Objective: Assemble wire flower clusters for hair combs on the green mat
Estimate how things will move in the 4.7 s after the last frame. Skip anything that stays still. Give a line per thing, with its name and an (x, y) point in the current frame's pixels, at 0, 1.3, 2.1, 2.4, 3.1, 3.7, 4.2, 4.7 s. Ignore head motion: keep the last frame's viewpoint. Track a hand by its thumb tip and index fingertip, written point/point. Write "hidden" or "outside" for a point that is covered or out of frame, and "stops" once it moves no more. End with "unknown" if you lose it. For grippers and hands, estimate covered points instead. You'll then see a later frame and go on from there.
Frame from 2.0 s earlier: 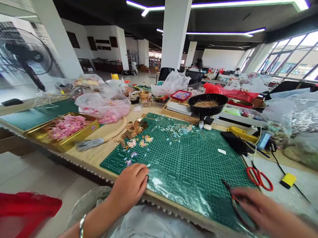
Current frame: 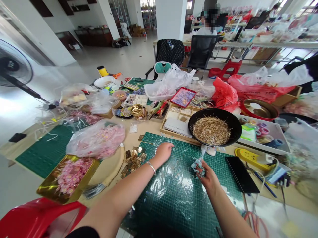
bunch of pale blue wire petals: (199, 165) hidden (195, 174) (195, 174) (198, 179) (194, 173) (200, 182) (201, 183)
left hand: (170, 147)/(174, 147) (192, 169)/(192, 171) (171, 153)/(177, 149) (170, 150)/(176, 148) (190, 152)/(192, 152) (193, 159)/(196, 159) (200, 180)/(202, 180) (182, 169)/(181, 157)

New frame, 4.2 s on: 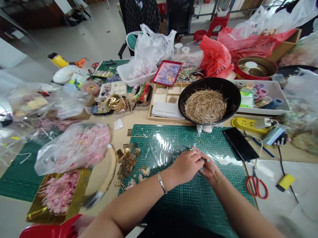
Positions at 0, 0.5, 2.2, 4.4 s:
bunch of pale blue wire petals: (201, 163) (202, 164) (187, 168) (196, 177)
left hand: (200, 164)/(203, 163) (180, 155)/(177, 142) (181, 158)/(186, 153) (199, 165)/(205, 166)
right hand: (196, 153)/(194, 148) (204, 159)/(202, 152) (184, 154)/(181, 154) (191, 163)/(190, 160)

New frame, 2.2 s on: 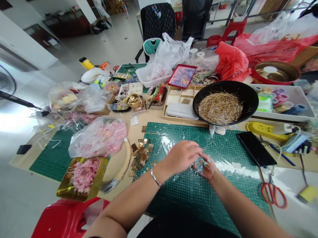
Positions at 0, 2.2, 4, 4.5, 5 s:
bunch of pale blue wire petals: (199, 165) (208, 174) (219, 176) (213, 171) (216, 175)
left hand: (196, 153)/(200, 150) (212, 161)/(219, 164) (223, 174)/(218, 175) (167, 143)/(168, 139) (177, 148)/(178, 142)
right hand: (196, 152)/(194, 152) (203, 161)/(202, 158) (211, 155)/(208, 160) (214, 161)/(210, 158) (217, 165)/(213, 162)

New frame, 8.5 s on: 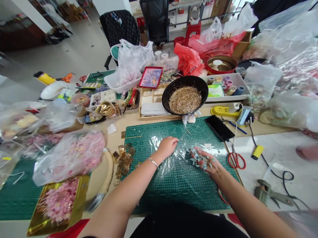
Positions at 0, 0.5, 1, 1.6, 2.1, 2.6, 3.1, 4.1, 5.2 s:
bunch of pale blue wire petals: (199, 158) (211, 159) (202, 166) (199, 167) (201, 168) (200, 167) (198, 167) (197, 165) (202, 166)
left hand: (178, 143)/(180, 141) (180, 146)/(182, 149) (174, 162)/(177, 163) (165, 149)/(165, 149) (162, 144)/(163, 142) (155, 144)/(159, 143) (168, 151)/(166, 150) (165, 160)/(163, 160) (140, 165)/(138, 163)
right hand: (197, 152)/(195, 149) (209, 153)/(207, 148) (199, 160)/(197, 155) (197, 160)/(196, 156) (197, 160)/(195, 156) (198, 159)/(196, 156) (195, 160)/(193, 156) (194, 159)/(192, 154) (197, 159)/(194, 156)

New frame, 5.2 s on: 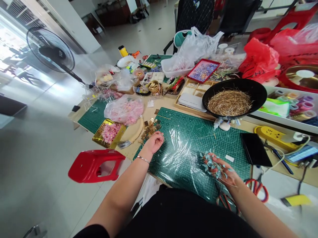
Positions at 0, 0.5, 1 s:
bunch of pale blue wire petals: (213, 166) (215, 169) (218, 171)
left hand: (163, 137)/(161, 135) (180, 139)/(181, 138) (180, 142)/(183, 141)
right hand: (212, 159)/(210, 155) (213, 162)/(211, 157) (218, 166)/(218, 162)

